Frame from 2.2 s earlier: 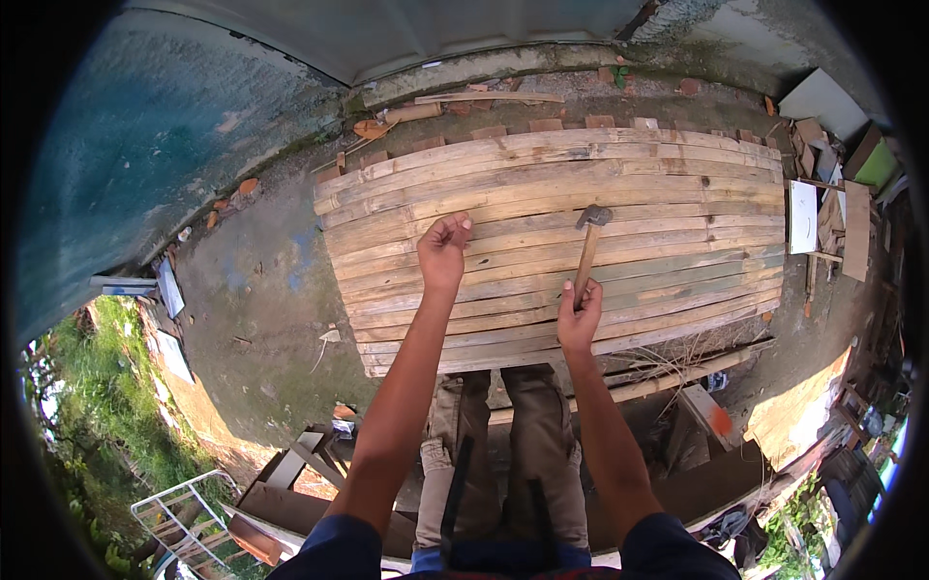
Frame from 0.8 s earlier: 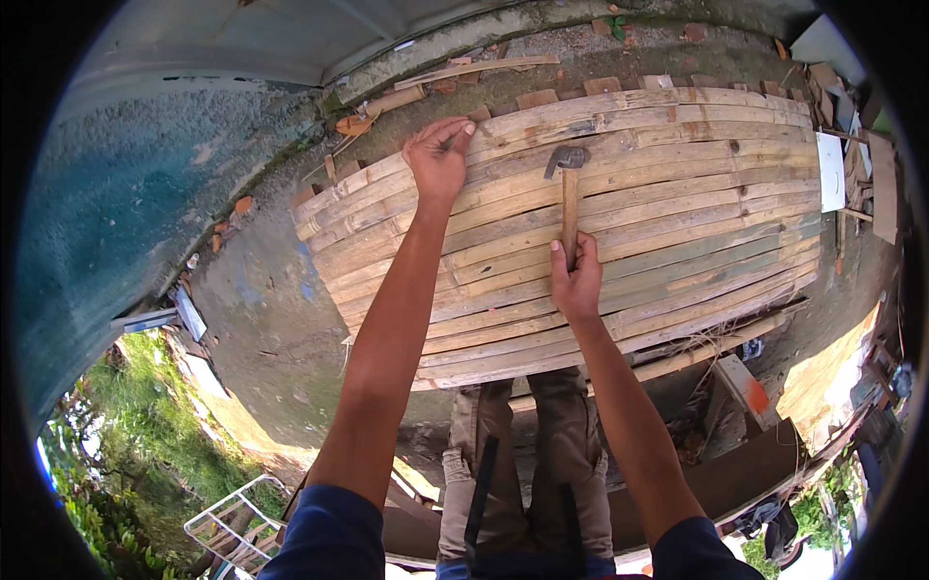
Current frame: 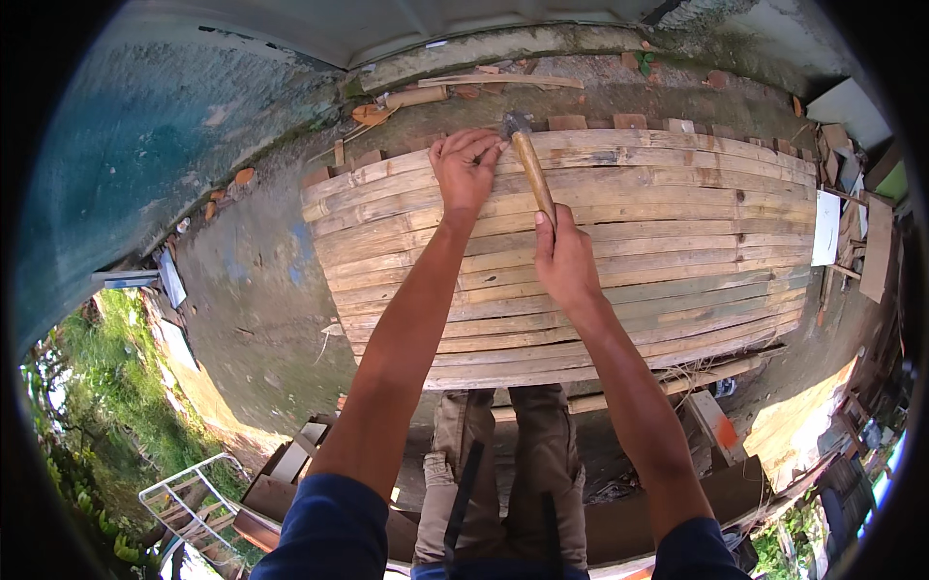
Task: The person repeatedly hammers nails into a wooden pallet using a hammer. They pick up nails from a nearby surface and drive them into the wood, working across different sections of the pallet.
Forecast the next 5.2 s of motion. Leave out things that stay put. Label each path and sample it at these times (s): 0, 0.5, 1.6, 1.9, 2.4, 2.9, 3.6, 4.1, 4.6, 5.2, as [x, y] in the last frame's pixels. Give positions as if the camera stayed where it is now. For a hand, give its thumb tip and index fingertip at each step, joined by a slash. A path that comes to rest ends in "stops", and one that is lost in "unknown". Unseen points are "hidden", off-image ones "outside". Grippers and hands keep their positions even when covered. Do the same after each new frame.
claw hammer with wooden handle: [534, 174] [545, 172] [562, 191] [561, 194] [566, 206] [603, 211] [614, 283] stops
left hand: [502, 145]/[499, 140] [484, 142]/[478, 126] [449, 127]/[449, 146] [448, 123]/[448, 142] [449, 120]/[448, 140] [464, 165]/[450, 133] [507, 416]/[528, 395] [729, 550]/[719, 542] [738, 558]/[728, 552] [743, 546]/[734, 540]
right hand: [539, 216]/[549, 215] [549, 219]/[554, 214] [557, 229]/[565, 221] [554, 232]/[563, 224] [541, 231]/[555, 226] [589, 255]/[604, 247] [640, 460]/[645, 449] outside/[675, 579] [690, 539]/[690, 538] [698, 518]/[699, 518]

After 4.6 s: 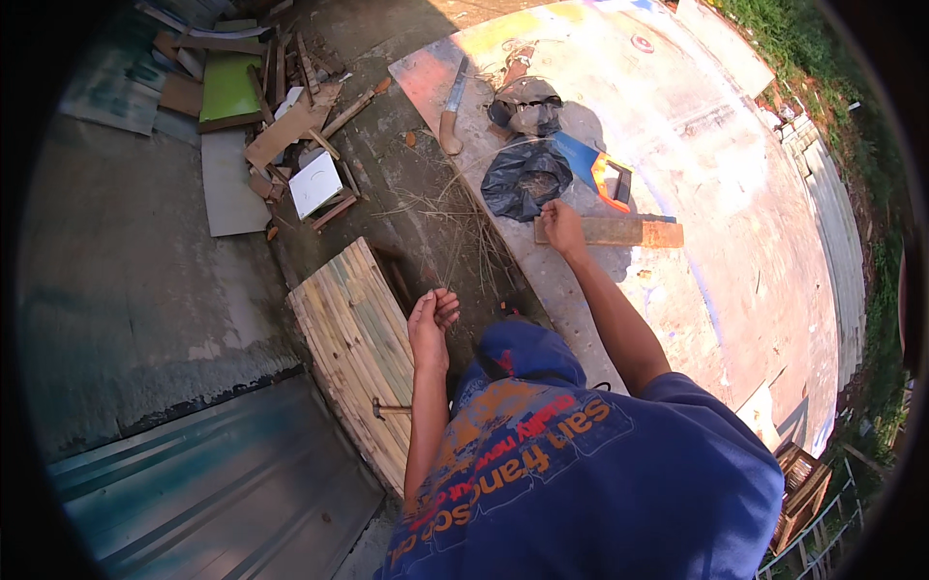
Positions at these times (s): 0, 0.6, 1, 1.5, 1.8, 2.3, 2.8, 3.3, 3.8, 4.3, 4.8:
claw hammer with wooden handle: [393, 409] [393, 409] [393, 409] [393, 409] [393, 409] [393, 409] [393, 409] [393, 409] [405, 402] [367, 376] [361, 376]
small bunch of metal nails: hidden hidden [541, 191] [543, 194] [500, 214] [401, 350] [393, 454] [414, 472] [428, 436] [390, 410] [358, 419]
left hand: [428, 294]/[442, 291] [429, 279]/[442, 278] [433, 281]/[447, 280] [438, 277]/[452, 277] [441, 269]/[453, 267] [401, 358]/[401, 355] [394, 458]/[389, 454] [410, 473]/[410, 468] [424, 437]/[427, 436] [389, 408]/[389, 410] [355, 415]/[354, 415]
right hand: [542, 214]/[544, 210] [535, 197]/[539, 190] [540, 194]/[540, 192] [543, 191]/[541, 189] [499, 209]/[497, 210] [399, 346]/[401, 344] [391, 452]/[390, 447] [387, 450]/[387, 444] [419, 407]/[405, 392] [377, 377]/[375, 372] [371, 376]/[369, 373]

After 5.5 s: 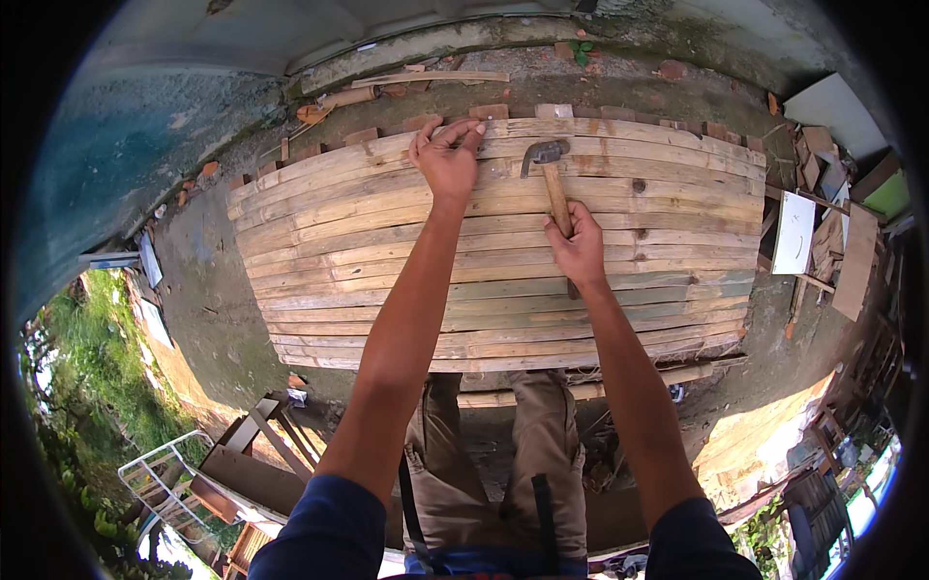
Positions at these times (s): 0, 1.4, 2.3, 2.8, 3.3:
claw hammer with wooden handle: [557, 200] [515, 161] [524, 158] [519, 165] [561, 166]
left hand: [485, 130]/[476, 126] [487, 133]/[483, 130] [460, 155]/[437, 124] [466, 159]/[440, 125] [465, 161]/[440, 127]
right hand: [545, 220]/[551, 214] [514, 184]/[522, 183] [519, 189]/[526, 175] [518, 196]/[529, 183] [532, 191]/[540, 181]

